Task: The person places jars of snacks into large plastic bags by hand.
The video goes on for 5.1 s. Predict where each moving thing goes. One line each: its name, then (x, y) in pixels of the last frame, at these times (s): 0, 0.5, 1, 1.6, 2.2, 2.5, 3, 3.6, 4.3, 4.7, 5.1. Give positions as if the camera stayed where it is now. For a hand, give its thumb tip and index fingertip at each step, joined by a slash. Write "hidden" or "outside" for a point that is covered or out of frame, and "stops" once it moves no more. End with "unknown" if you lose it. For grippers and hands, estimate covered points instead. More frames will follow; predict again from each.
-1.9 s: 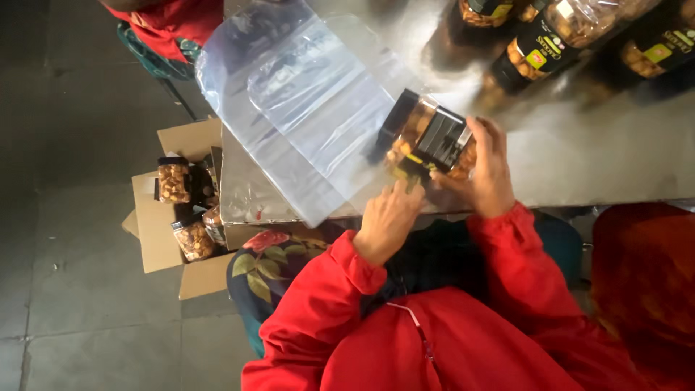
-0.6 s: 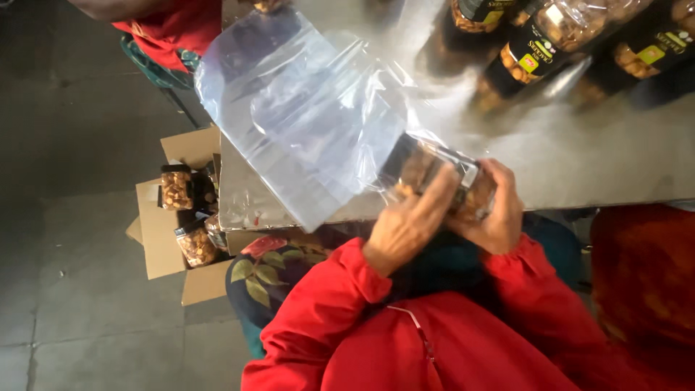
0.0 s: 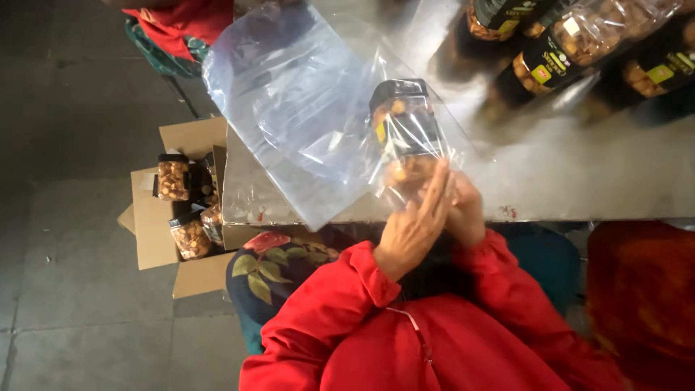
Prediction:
snack jar with black lid: (407, 133) (369, 131) (378, 130) (355, 131) (347, 80) stops
snack jar with black lid: (552, 60) (552, 60) (552, 60) (552, 60) (552, 60) (552, 60) (554, 67) (572, 140) (427, 166) (454, 178) (460, 177)
clear plastic bag: (375, 125) (349, 134) (349, 141) (342, 149) (347, 118) (362, 117) (392, 109) (398, 112) stops
left hand: (423, 208)/(443, 173) (428, 217)/(456, 179) (432, 218)/(457, 174) (446, 237)/(484, 205) (435, 224)/(465, 188) (408, 205)/(414, 164) (432, 223)/(460, 186) (461, 229)/(458, 196) (444, 212)/(389, 122) (450, 221)/(433, 146) (463, 214)/(438, 142)
right hand: (429, 195)/(437, 173) (414, 175)/(422, 148) (430, 190)/(427, 178) (370, 182)/(398, 115) (396, 173)/(391, 146) (490, 196)/(475, 168) (549, 82)/(591, 43) (582, 163)/(647, 138) (475, 185)/(479, 139) (451, 217)/(460, 130) (453, 212)/(469, 130)

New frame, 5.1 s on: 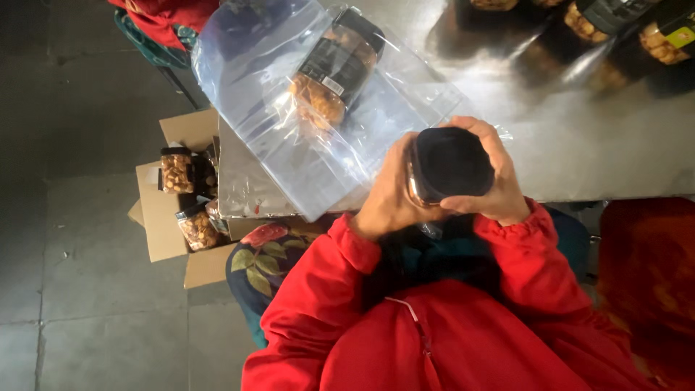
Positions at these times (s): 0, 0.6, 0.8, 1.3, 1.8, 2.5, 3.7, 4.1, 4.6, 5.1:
snack jar with black lid: (448, 168) (403, 177) (441, 180) (540, 185) (506, 227) (518, 193) (382, 125) (370, 102) stops
snack jar with black lid: (605, 15) (605, 15) (605, 15) (605, 15) (605, 15) (605, 15) (605, 15) (605, 15) (605, 15) outside
clear plastic bag: (380, 106) (380, 106) (380, 106) (380, 116) (404, 119) (384, 123) (374, 128) (381, 120) (375, 124) (366, 112)
left hand: (454, 207)/(423, 133) (365, 180)/(402, 154) (403, 181)/(405, 148) (438, 218)/(440, 212) (437, 223)/(457, 185) (436, 219)/(454, 179) (452, 242)/(487, 219) (442, 240)/(480, 213) (444, 242)/(451, 207) (454, 248)/(457, 213)
right hand: (441, 206)/(455, 118) (446, 222)/(426, 161) (470, 232)/(467, 156) (536, 234)/(559, 177) (538, 250)/(514, 212) (574, 215)/(546, 199) (399, 179)/(404, 161) (407, 172)/(409, 142) (572, 87)/(596, 56) (571, 20)/outside

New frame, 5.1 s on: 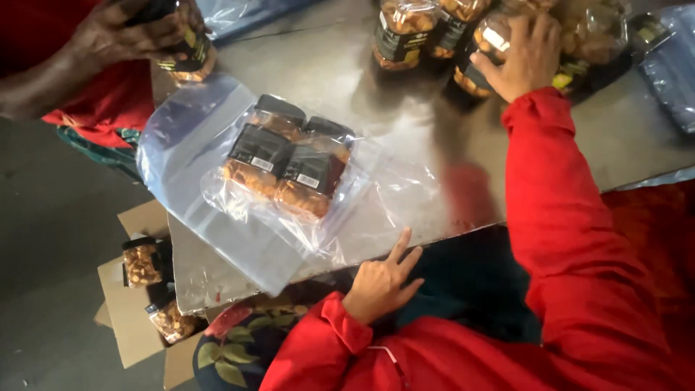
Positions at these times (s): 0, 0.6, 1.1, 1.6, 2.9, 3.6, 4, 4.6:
snack jar with black lid: (489, 54) (456, 159) (326, 241) (359, 236) (425, 238) (374, 212) (383, 231) (362, 235)
left hand: (421, 284)/(417, 249) (425, 269)/(412, 221) (372, 253)/(327, 188) (394, 251)/(345, 188) (440, 286)/(403, 202) (403, 236)/(352, 180) (410, 261)/(375, 184) (397, 251)/(363, 179)
right hand: (480, 62)/(512, 24) (525, 156)/(514, 134) (404, 222)/(402, 183) (377, 257)/(385, 173) (448, 279)/(451, 197) (381, 232)/(405, 159) (405, 252)/(390, 175) (402, 225)/(394, 158)

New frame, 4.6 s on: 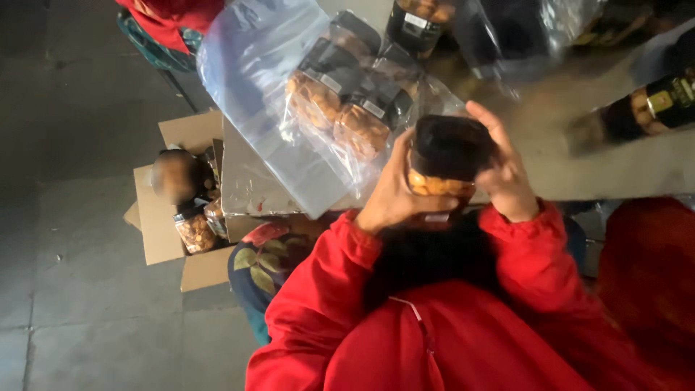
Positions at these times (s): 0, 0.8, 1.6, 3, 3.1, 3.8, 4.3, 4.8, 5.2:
snack jar with black lid: (446, 165) (446, 158) (450, 187) (443, 159) (439, 156) (431, 159) (447, 160) (453, 164) (436, 173)
left hand: (452, 202)/(428, 125) (446, 207)/(409, 126) (450, 226)/(438, 137) (444, 197)/(413, 130) (447, 195)/(413, 130) (446, 192)/(404, 121) (454, 202)/(416, 126) (459, 201)/(422, 132) (445, 193)/(424, 132)
right hand: (469, 174)/(468, 107) (444, 196)/(450, 117) (479, 206)/(444, 127) (425, 187)/(455, 133) (437, 172)/(455, 120) (488, 106)/(477, 84) (438, 204)/(459, 106) (440, 201)/(474, 116) (458, 219)/(471, 118)

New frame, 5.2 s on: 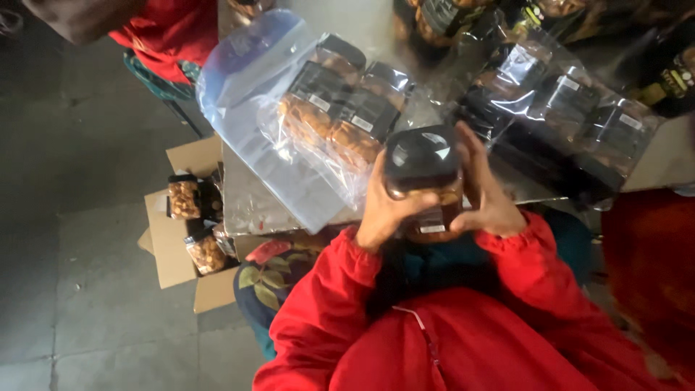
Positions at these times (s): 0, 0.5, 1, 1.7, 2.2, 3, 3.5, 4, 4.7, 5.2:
snack jar with black lid: (425, 179) (548, 190) (537, 202) (506, 241) (486, 189) (470, 212) (518, 196) (489, 231) (444, 172) (407, 150)
clear plastic bag: (358, 119) (373, 128) (371, 133) (367, 127) (379, 137) (375, 134) (377, 132) (375, 127) (379, 136) (376, 133)
left hand: (434, 198)/(412, 140) (444, 206)/(442, 172) (440, 213)/(444, 199) (432, 217)/(441, 183) (439, 239)/(451, 211) (434, 235)/(463, 197) (439, 237)/(455, 184) (401, 230)/(430, 174) (448, 242)/(480, 207) (440, 258)/(488, 220)
right hand: (448, 223)/(455, 123) (600, 202)/(570, 198) (580, 205)/(553, 203) (542, 230)/(499, 225) (526, 182)/(490, 180) (497, 190)/(473, 197) (564, 194)/(516, 183) (524, 208)/(465, 193) (456, 208)/(465, 169) (432, 180)/(442, 150)

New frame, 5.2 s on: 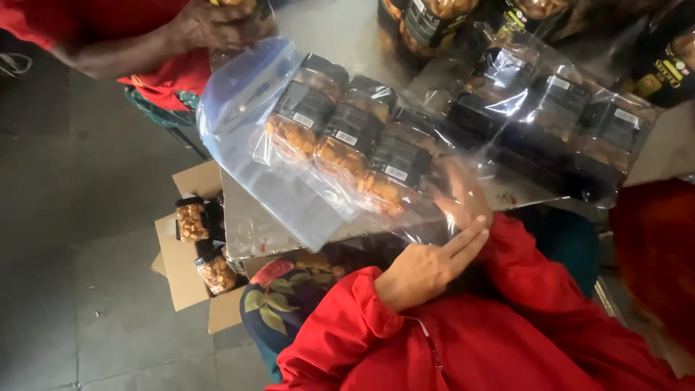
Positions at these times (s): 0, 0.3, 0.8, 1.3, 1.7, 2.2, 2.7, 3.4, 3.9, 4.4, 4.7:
snack jar with black lid: (304, 106) (304, 106) (304, 106) (304, 106) (307, 105) (298, 146) (286, 197) (438, 69) (430, 129) (534, 102) (581, 100)
snack jar with black lid: (354, 127) (354, 127) (354, 127) (354, 127) (353, 134) (379, 177) (412, 230) (520, 83) (506, 136) (628, 101) (677, 80)
snack jar with black lid: (402, 161) (402, 158) (402, 158) (380, 156) (383, 167) (287, 130) (461, 224) (564, 100) (555, 151) (686, 100) outside
clear plastic bag: (369, 147) (367, 143) (379, 145) (361, 146) (355, 147) (312, 135) (398, 219) (508, 91) (502, 143) (613, 106) (651, 94)
snack jar with black lid: (666, 65) (666, 65) (666, 65) (666, 65) (666, 65) (666, 65) (666, 65) (666, 65) outside outside outside
plastic bag packed with three jars: (548, 119) (548, 119) (548, 119) (548, 119) (548, 119) (548, 119) (548, 119) (548, 119) (548, 119) (629, 148) (621, 139)
left hand: (441, 266)/(484, 227) (427, 254)/(472, 219) (421, 242)/(447, 209) (399, 224)/(406, 218) (387, 226)/(394, 221) (221, 172)/(226, 167) (176, 56)/(159, 22) (406, 84)/(410, 84) (429, 137)/(426, 137) (536, 110)/(479, 90) (584, 86)/(553, 77)
right hand: (429, 188)/(437, 158) (446, 207)/(445, 184) (498, 199)/(526, 162) (410, 230)/(442, 165) (409, 209)/(409, 173) (446, 209)/(438, 176) (536, 240)/(482, 174) (633, 97)/(637, 72) (630, 76)/outside outside (665, 176)/outside

